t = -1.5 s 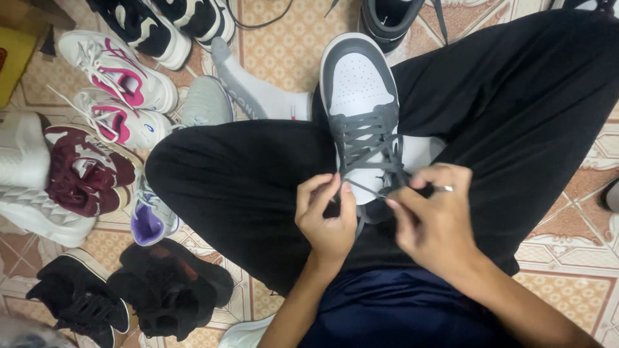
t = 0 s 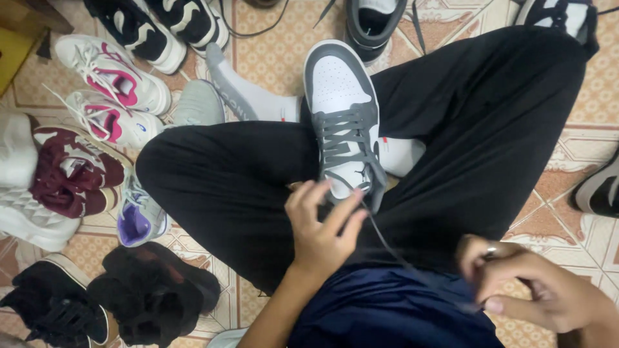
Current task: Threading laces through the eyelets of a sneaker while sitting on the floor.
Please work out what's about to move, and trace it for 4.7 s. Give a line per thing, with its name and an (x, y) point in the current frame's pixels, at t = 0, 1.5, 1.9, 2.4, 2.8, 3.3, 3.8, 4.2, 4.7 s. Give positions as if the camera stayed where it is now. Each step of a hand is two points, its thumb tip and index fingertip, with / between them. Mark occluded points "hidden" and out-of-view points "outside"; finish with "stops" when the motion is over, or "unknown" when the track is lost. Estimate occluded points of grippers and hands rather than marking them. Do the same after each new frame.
grey and white sneaker: (344, 124) (342, 117) (342, 117) (342, 117) (342, 129) (345, 122) (345, 122) (331, 99) (325, 114)
grey shoelace: (377, 230) (370, 183) (347, 141) (336, 123) (403, 164) (401, 175) (353, 150) (336, 146) (334, 152)
left hand: (362, 208)/(358, 195) (325, 228)/(334, 222) (316, 215)/(302, 194) (299, 201)/(262, 175) (345, 214)/(317, 190) (367, 226)/(361, 220) (321, 156)/(321, 152) (346, 134)/(354, 112) (317, 188)/(305, 162)
right hand: (486, 305)/(483, 311) (422, 176)/(430, 188) (328, 243)/(321, 240) (291, 189)/(302, 190) (583, 133)/(583, 155) (585, 159)/(556, 157) (393, 203)/(385, 188) (355, 186)/(347, 172) (337, 174)/(351, 185)

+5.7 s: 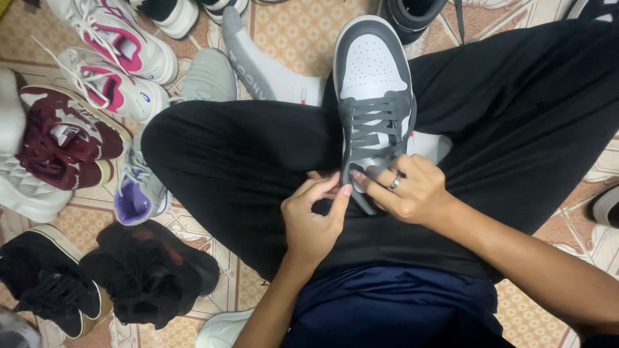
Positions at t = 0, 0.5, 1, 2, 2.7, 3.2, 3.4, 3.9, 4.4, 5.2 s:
grey and white sneaker: (375, 114) (372, 117) (371, 118) (360, 94) (360, 103) (359, 107) (357, 107) (356, 107) (355, 107) (349, 107)
grey shoelace: (369, 145) (369, 148) (370, 148) (368, 135) (370, 139) (375, 137) (374, 136) (374, 138) (376, 137) (377, 134)
right hand: (366, 185)/(363, 179) (360, 184)/(360, 178) (354, 185)/(361, 183) (352, 183)/(357, 180) (356, 178)/(355, 174) (359, 182)/(363, 177) (358, 181)/(359, 177) (361, 184)/(360, 175) (362, 180)/(371, 186) (366, 178)/(377, 183)

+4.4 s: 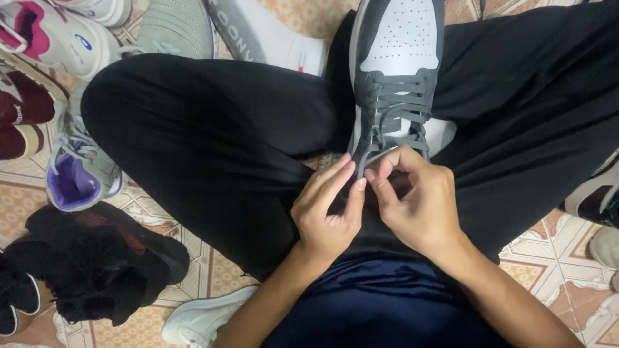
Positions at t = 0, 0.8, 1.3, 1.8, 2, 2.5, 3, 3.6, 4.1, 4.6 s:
grey shoelace: (395, 121) (395, 117) (402, 119) (431, 133) (430, 132) (421, 131) (406, 131) (405, 131) (389, 164) (380, 177)
left hand: (360, 178)/(353, 163) (363, 175)/(357, 161) (370, 181)/(369, 172) (377, 187)/(391, 181) (375, 187)/(389, 178) (380, 183)/(381, 174) (364, 168)/(370, 171) (369, 168)/(371, 171) (292, 192)/(297, 194) (210, 228)/(209, 232)
right hand: (372, 170)/(383, 179) (376, 168)/(390, 176) (388, 176)/(409, 182) (415, 180)/(435, 198) (412, 184)/(426, 198) (406, 179)/(435, 192) (397, 183)/(419, 185) (391, 182)/(407, 181) (393, 181)/(409, 180) (397, 186)/(410, 178)

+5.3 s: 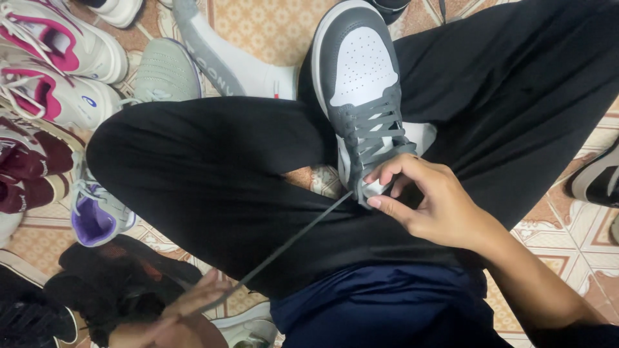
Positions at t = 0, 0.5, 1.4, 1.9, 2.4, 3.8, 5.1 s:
grey and white sneaker: (363, 106) (353, 111) (353, 103) (353, 103) (353, 103) (354, 108) (345, 120)
grey shoelace: (340, 201) (358, 167) (381, 130) (433, 130) (583, 161) (364, 152) (357, 153)
left hand: (160, 321)/(219, 296) (211, 224)/(189, 223) (444, 184)/(436, 189) (571, 184)/(543, 195) (582, 298)/(505, 263) (404, 177)/(401, 172) (400, 175)/(401, 179)
right hand: (369, 202)/(384, 188) (396, 162)/(408, 143) (504, 187)/(482, 174) outside/(614, 154) (420, 174)/(437, 135) (415, 174)/(421, 164) (410, 183)/(416, 173)

